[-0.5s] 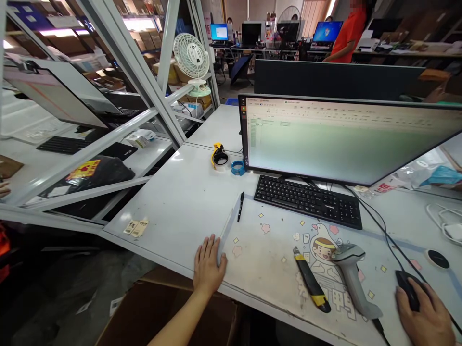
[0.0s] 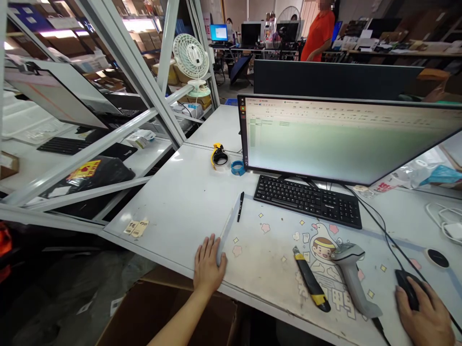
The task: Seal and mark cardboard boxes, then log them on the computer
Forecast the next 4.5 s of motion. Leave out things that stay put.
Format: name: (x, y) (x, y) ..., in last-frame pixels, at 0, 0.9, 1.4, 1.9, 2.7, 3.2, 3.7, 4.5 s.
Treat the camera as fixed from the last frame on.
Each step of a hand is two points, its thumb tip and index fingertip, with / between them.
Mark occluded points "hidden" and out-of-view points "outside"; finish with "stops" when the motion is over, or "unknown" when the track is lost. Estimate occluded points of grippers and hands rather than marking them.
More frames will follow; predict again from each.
left hand: (220, 253)/(218, 238) (222, 252)/(220, 238) (261, 207)/(259, 197) (282, 194)/(278, 182) (274, 204)/(273, 194) (273, 203)/(270, 189) stops

